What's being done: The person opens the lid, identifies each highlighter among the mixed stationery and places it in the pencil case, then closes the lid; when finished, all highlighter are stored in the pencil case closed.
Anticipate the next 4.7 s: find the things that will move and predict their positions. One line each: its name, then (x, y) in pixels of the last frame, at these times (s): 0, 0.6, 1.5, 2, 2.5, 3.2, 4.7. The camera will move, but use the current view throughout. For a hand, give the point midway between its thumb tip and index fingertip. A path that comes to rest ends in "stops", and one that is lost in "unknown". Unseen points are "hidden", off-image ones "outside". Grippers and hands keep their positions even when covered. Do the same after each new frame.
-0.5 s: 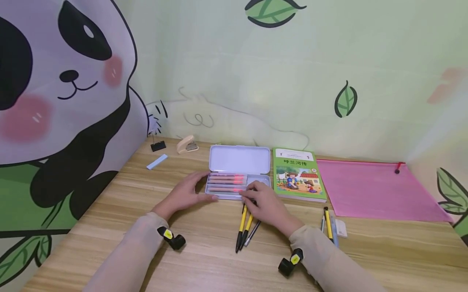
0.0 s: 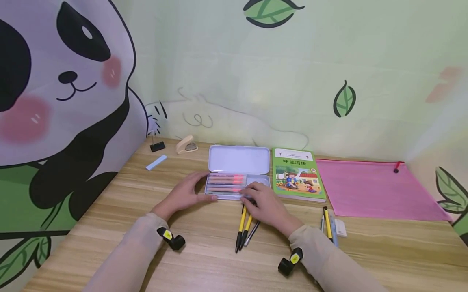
blue highlighter: (334, 231) (334, 231) (334, 231) (334, 231) (334, 231) (329, 239) (272, 197)
right hand: (237, 193) (239, 191) (264, 195) (289, 197) (321, 203) (317, 218) (281, 194)

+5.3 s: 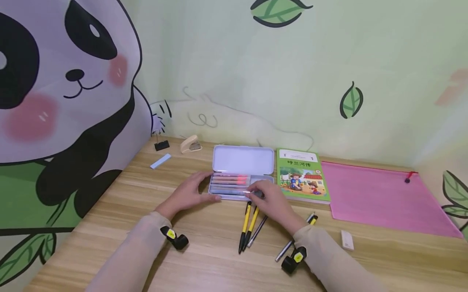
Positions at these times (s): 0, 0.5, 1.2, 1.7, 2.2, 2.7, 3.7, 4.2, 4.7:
right hand: (243, 189) (242, 191) (240, 193) (241, 190) (260, 172) (270, 164) (263, 178) stops

